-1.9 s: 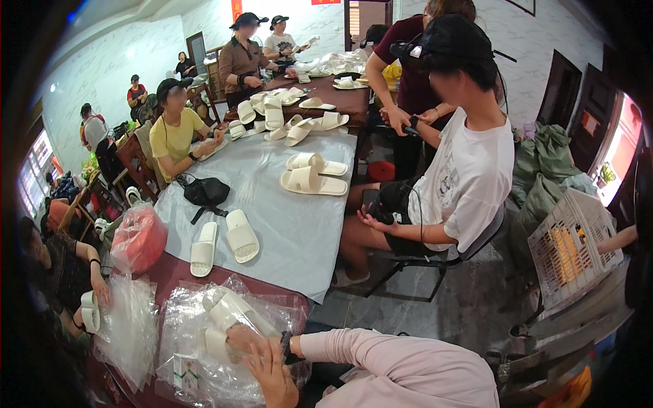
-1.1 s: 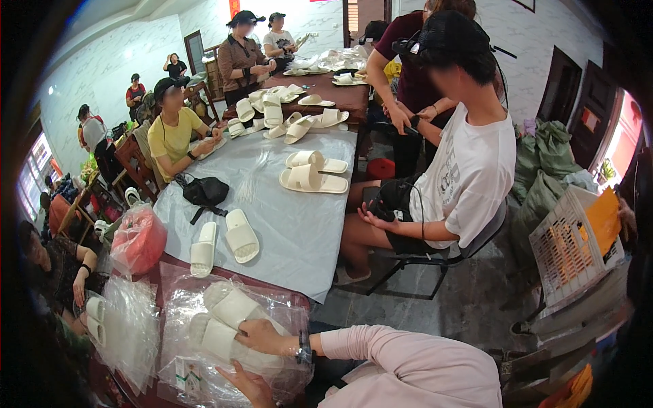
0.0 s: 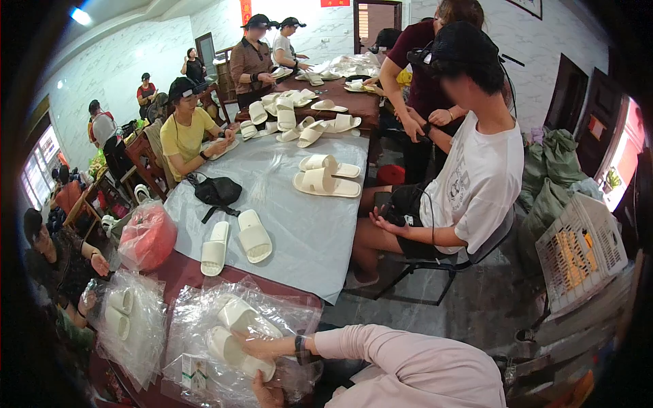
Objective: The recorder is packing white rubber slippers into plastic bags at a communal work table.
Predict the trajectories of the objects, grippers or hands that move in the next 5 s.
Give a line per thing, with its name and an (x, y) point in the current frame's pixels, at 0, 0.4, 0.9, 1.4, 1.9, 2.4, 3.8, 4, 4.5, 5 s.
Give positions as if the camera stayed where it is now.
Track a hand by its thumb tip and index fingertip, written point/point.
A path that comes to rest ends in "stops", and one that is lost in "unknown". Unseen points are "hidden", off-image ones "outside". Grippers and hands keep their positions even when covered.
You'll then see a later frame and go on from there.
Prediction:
clear plastic bag: (245, 341) (246, 340) (247, 338) (246, 336) (246, 338) (246, 336) (246, 334) (245, 337) (248, 336) (263, 343)
left hand: (258, 372)/(269, 375) (244, 376)/(257, 363) (263, 377)/(270, 370) (269, 369)/(271, 367) (261, 367)/(261, 366) (268, 369)/(271, 367) (265, 368)/(260, 362) (264, 369)/(258, 364) (256, 362)/(265, 357) (271, 360)/(275, 353)
right hand: (240, 345)/(236, 339) (271, 371)/(251, 360) (265, 366)/(249, 356) (282, 350)/(263, 339) (275, 346)/(259, 331) (284, 344)/(263, 334) (273, 335)/(261, 327) (277, 342)/(265, 332) (286, 367)/(265, 357) (292, 309)/(287, 318)

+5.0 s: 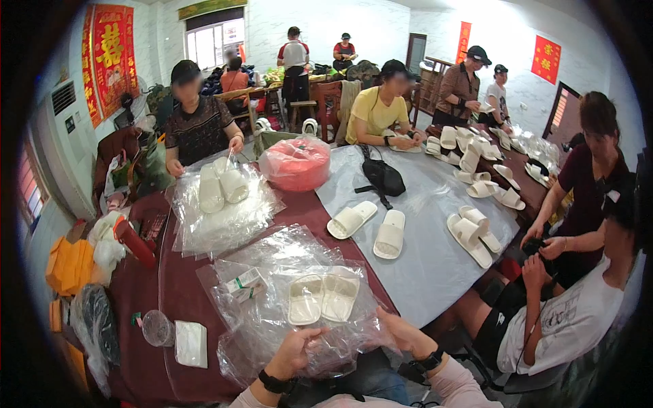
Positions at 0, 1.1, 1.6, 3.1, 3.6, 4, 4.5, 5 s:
pair of white slippers: (322, 298) (277, 311) outside stops
clear plastic bag: (326, 314) (277, 332) outside hidden hidden hidden hidden outside
right hand: (377, 310)/(362, 313) (321, 353)/(309, 334) outside (243, 404)/(233, 395) (253, 379)/(248, 371) (285, 339)/(280, 319) (323, 329)/(324, 310) (328, 331)/(327, 312)

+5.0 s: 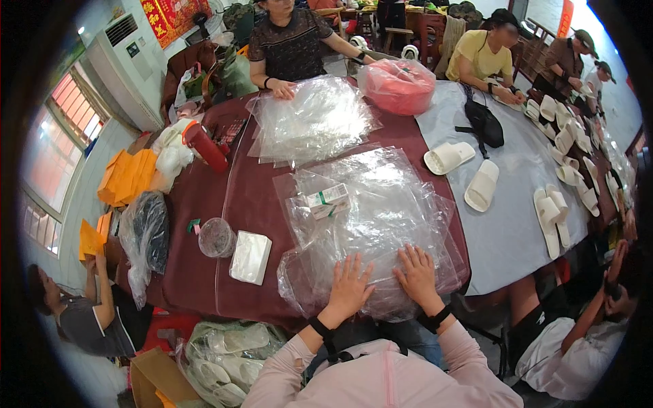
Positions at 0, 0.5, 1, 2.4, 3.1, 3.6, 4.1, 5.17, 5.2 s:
pair of white slippers: (466, 172) (466, 172) (466, 172) (453, 181) (401, 249) (391, 255) (392, 258) (403, 259) (407, 260)
bundle of labels with green band: (328, 201) (328, 201) (328, 201) (328, 201) (328, 201) (325, 197) (317, 195) (304, 194) (304, 194)
left hand: (374, 287)/(372, 264) (378, 288)/(374, 263) (367, 290)/(365, 267) (370, 291)/(367, 271) (366, 282)/(364, 264) (322, 225)/(311, 197) (317, 209)/(308, 196) (352, 280)/(350, 271) (354, 286)/(354, 274)
right hand: (396, 271)/(402, 251) (401, 270)/(405, 251) (408, 264)/(412, 244) (445, 172)/(449, 173) (411, 253)/(407, 243) (395, 260)/(396, 252) (396, 261)/(395, 254) (412, 261)/(411, 256) (415, 264)/(413, 258)

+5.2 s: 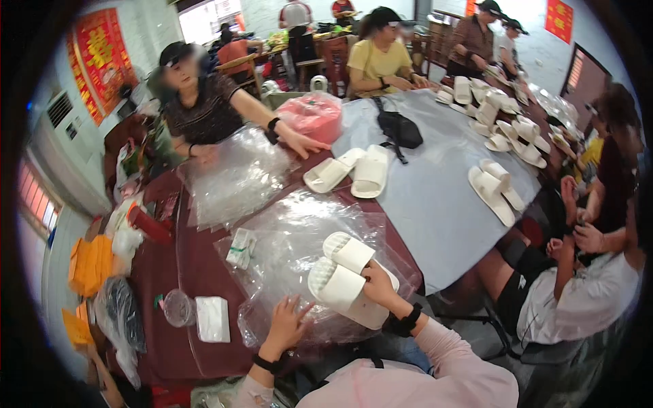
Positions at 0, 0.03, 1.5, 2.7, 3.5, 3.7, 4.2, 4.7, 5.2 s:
pair of white slippers: (349, 279) (353, 280) (386, 305) (377, 281) (366, 280) (369, 278) (368, 269) (366, 267) (364, 259)
clear plastic bag: (308, 265) (308, 265) (309, 274) (316, 262) (320, 259) (323, 257) (329, 255) (331, 256) (339, 252)
left hand: (309, 313)/(305, 305) (312, 317)/(309, 307) (324, 289)/(323, 276) (332, 284)/(336, 270) (325, 279)/(321, 263) (329, 279)/(329, 264) (346, 284)/(354, 267) (348, 281)/(352, 273) (343, 289)/(337, 281)
right hand: (360, 278)/(357, 274) (362, 280)/(359, 275) (394, 301)/(388, 293) (379, 284)/(377, 275) (367, 285)/(367, 280) (368, 284)/(367, 277) (369, 275)/(370, 268) (366, 278)/(369, 271) (371, 268)/(373, 265)

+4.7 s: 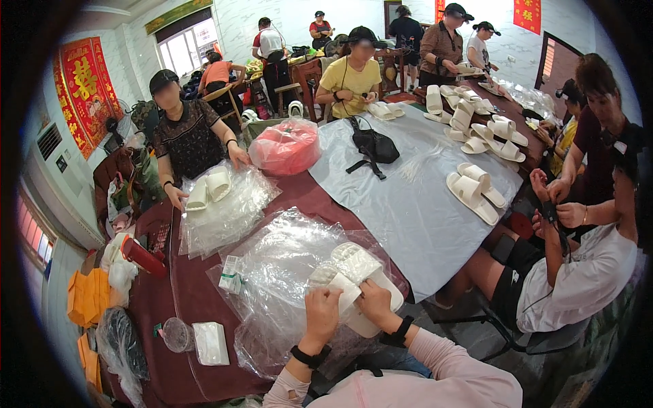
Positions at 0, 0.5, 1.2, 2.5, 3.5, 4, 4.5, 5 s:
pair of white slippers: (355, 286) (352, 278) (334, 282) (335, 264) (327, 273) (326, 274) (328, 280) (323, 287)
clear plastic bag: (316, 277) (324, 273) (316, 273) (329, 250) (322, 259) (321, 260) (326, 265) (328, 284)
left hand: (337, 300)/(340, 292) (333, 308)/(327, 302) (315, 309)/(306, 298) (309, 313)/(305, 308) (311, 323)/(305, 314) (311, 321)/(303, 312) (316, 328)/(308, 315) (322, 315)/(314, 302)
right hand: (356, 296)/(358, 289) (361, 286)/(362, 283) (342, 285)/(342, 286) (366, 302)/(366, 290) (365, 302)/(365, 288) (366, 301)/(366, 287) (367, 297)/(367, 283) (359, 323)/(357, 322)

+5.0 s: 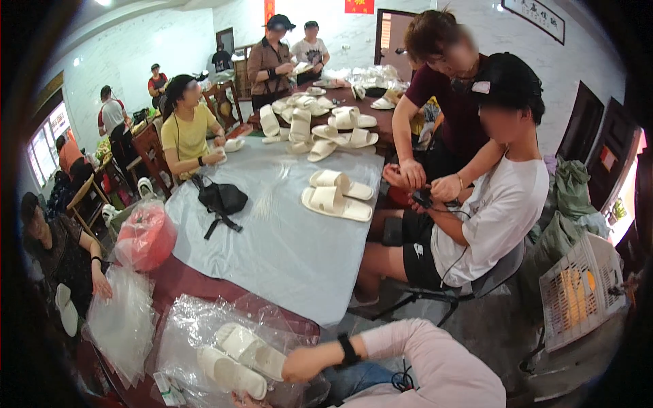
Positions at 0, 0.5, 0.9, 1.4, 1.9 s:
pair of white slippers: (243, 361) (240, 351) (240, 358) (238, 350) (217, 390)
clear plastic bag: (245, 357) (236, 355) (237, 361) (239, 351) (223, 376)
left hand: (260, 384)/(245, 377) (246, 382)/(233, 377) (240, 387)/(229, 385) (248, 385)/(234, 378) outside
right hand: (296, 376)/(294, 374) (304, 383)/(304, 378) (289, 382)/(291, 374) (261, 337)/(265, 330) (221, 345)/(220, 352)

